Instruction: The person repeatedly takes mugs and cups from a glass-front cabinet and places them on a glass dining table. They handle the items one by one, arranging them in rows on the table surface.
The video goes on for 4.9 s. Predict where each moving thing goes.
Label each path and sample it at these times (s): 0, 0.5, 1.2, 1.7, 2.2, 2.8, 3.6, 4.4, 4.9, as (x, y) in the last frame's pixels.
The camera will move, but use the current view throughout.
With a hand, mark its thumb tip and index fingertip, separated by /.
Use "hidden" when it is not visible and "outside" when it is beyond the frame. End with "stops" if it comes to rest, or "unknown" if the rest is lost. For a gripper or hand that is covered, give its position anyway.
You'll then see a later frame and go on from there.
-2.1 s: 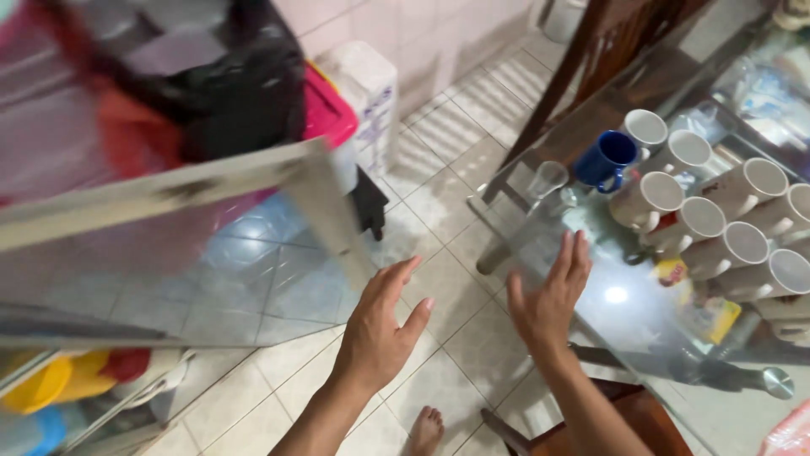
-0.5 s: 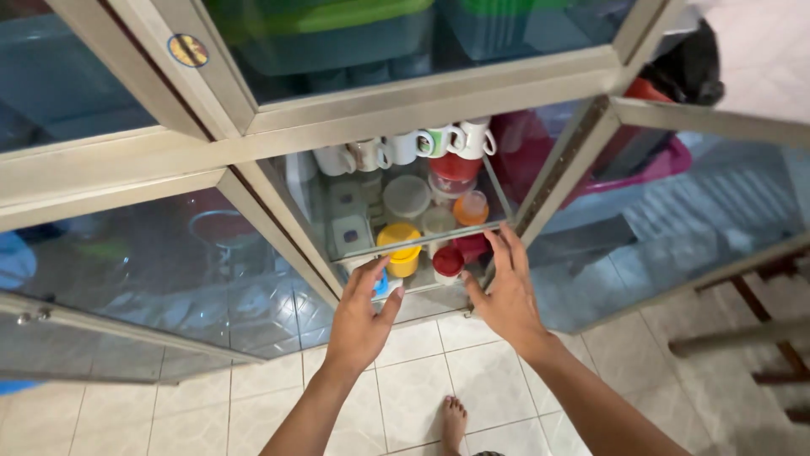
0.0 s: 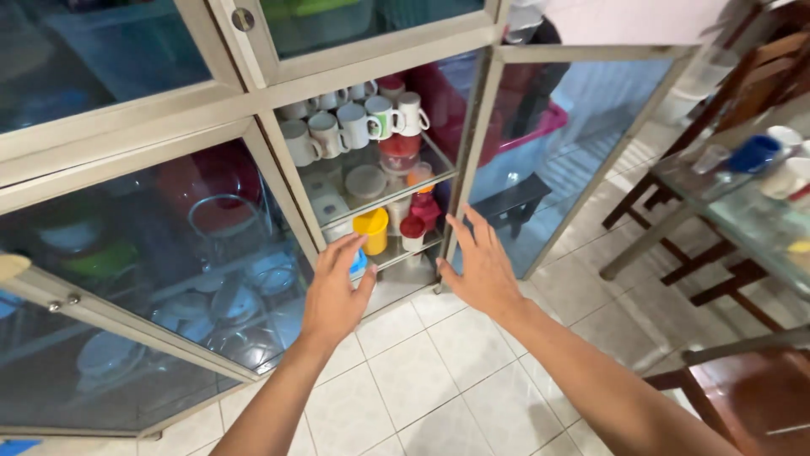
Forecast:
white mug with red floral print: (410, 114) (410, 114) (410, 114) (410, 114) (410, 114) (410, 114) hidden (419, 150) (435, 129)
left hand: (373, 270)/(365, 237) (404, 414)/(389, 369) outside outside (416, 307)/(393, 267) (392, 220)/(379, 189) (391, 186)/(375, 160) (396, 188)/(378, 163) (398, 194)/(383, 171)
right hand: (441, 264)/(452, 214) (531, 383)/(547, 320) outside outside/(691, 435) (503, 287)/(519, 235) (447, 184)/(456, 149) (423, 132)/(428, 119) (429, 144)/(439, 138) (436, 129)/(438, 139)

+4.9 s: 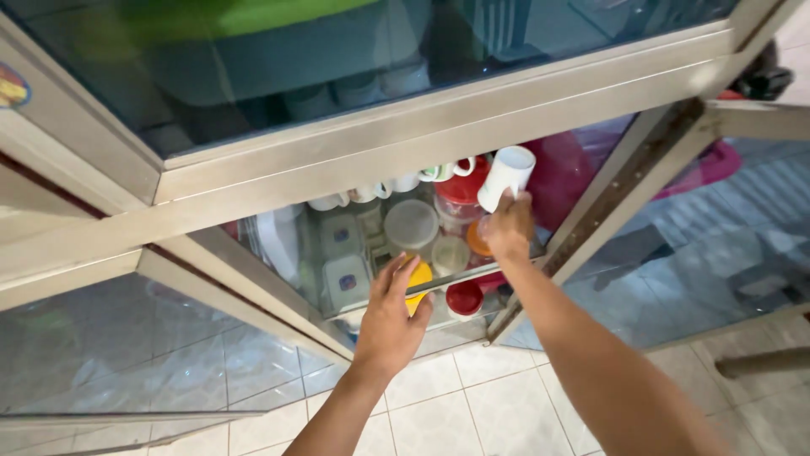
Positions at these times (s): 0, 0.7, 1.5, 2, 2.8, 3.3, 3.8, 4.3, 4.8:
white mug with red floral print: (506, 177) (499, 435) outside outside outside outside outside outside outside
left hand: (429, 299)/(414, 258) (518, 435)/(520, 389) outside outside outside outside outside outside outside
right hand: (506, 187)/(506, 196) outside/(531, 451) outside outside outside outside outside outside outside

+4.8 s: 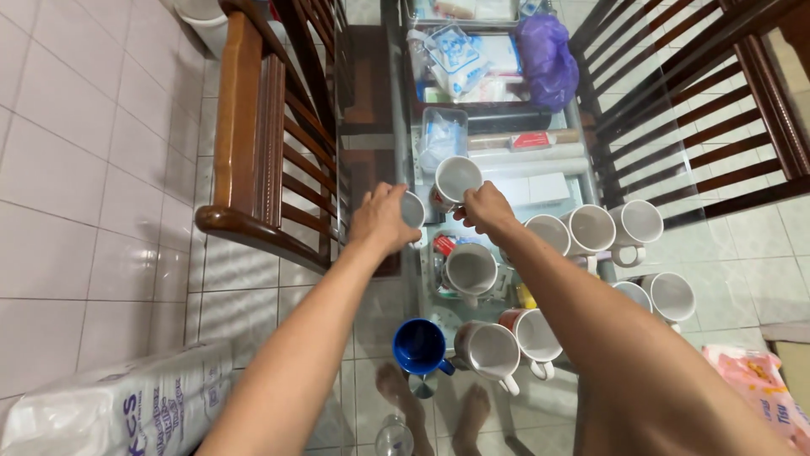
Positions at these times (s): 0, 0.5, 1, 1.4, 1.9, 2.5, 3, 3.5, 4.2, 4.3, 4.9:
white mug: (408, 212) (413, 205) (413, 191) (413, 191) (413, 191) (413, 191) (413, 191) (413, 191) (413, 191) (413, 191) hidden
white mug with dark print: (470, 270) (470, 270) (470, 270) (470, 270) (494, 229) (513, 161) (505, 164) (516, 162) (516, 162) (516, 162) hidden
left hand: (416, 238)/(403, 187) (427, 234)/(411, 175) (356, 208)/(347, 190) (376, 214)/(361, 185) (435, 209)/(414, 159) (438, 211)/(414, 157) (437, 212)/(412, 156) (375, 217)/(323, 179) outside outside unknown
right hand: (471, 193)/(463, 209) (467, 201)/(462, 213) (471, 199)/(459, 212) (452, 246)/(479, 207) (492, 254)/(506, 198) (510, 179)/(525, 123) (495, 186)/(515, 135) (510, 198)/(544, 133) outside outside unknown

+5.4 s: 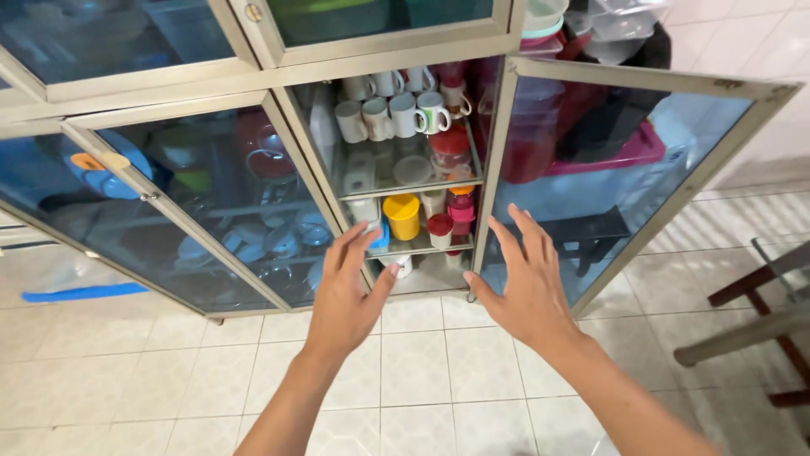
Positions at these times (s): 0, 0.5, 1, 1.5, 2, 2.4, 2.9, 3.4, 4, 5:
left hand: (395, 270)/(375, 230) (265, 297)/(262, 255) (223, 299)/(218, 257) (232, 290)/(229, 249) (296, 239)/(293, 206) (338, 188)/(331, 161) (363, 186)/(356, 162) (374, 186)/(365, 169) (374, 176)/(362, 159) (378, 176)/(363, 159)
right hand: (469, 279)/(492, 220) (345, 288)/(366, 227) (317, 292)/(335, 237) (332, 287)/(350, 236) (411, 220)/(427, 181) (410, 159)/(419, 128) (418, 162)/(423, 138) (421, 176)/(433, 154) (418, 179)/(432, 157) (446, 126)/(454, 127)

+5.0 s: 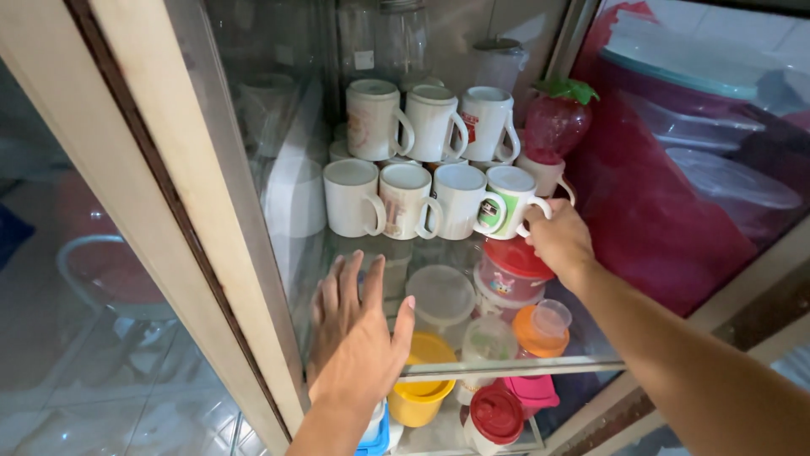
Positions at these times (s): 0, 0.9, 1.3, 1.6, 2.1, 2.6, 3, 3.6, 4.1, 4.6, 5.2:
green and white printed mug: (506, 203) (665, 348) hidden hidden hidden hidden hidden hidden outside outside outside
left hand: (408, 304)/(377, 260) (442, 374)/(510, 403) unknown
right hand: (528, 210)/(532, 213) (687, 425)/(672, 426) unknown

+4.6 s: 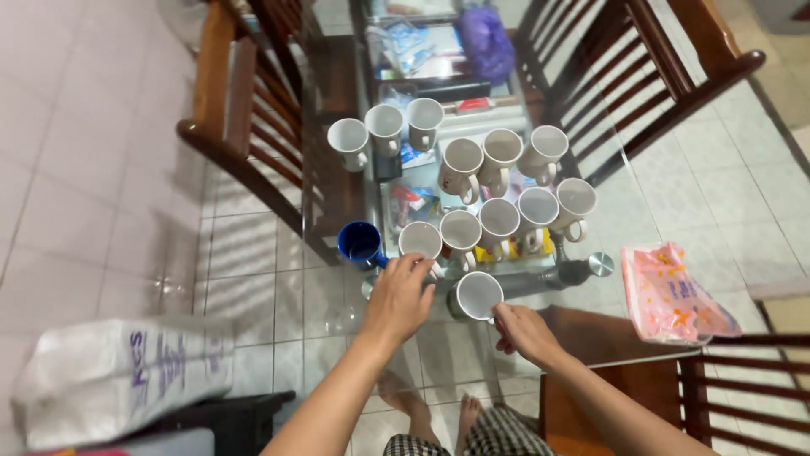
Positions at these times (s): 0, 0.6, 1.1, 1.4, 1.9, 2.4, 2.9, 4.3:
green and white printed mug: (476, 296) (448, 318) (422, 310) (418, 304) (420, 305) (475, 330) (597, 280) (594, 193)
left hand: (431, 289)/(430, 262) (403, 284)/(416, 269) (399, 302)/(410, 279) (398, 305)/(406, 276) (397, 306)/(408, 276) (425, 311)/(429, 286) (529, 287)/(534, 255) (577, 212)/(579, 185)
right hand: (499, 303)/(502, 332) (469, 329)/(471, 357) (436, 317)/(437, 336) (433, 311)/(436, 335) (434, 311)/(438, 335) (499, 337)/(498, 361) (613, 300)/(599, 319) (603, 204)/(590, 225)

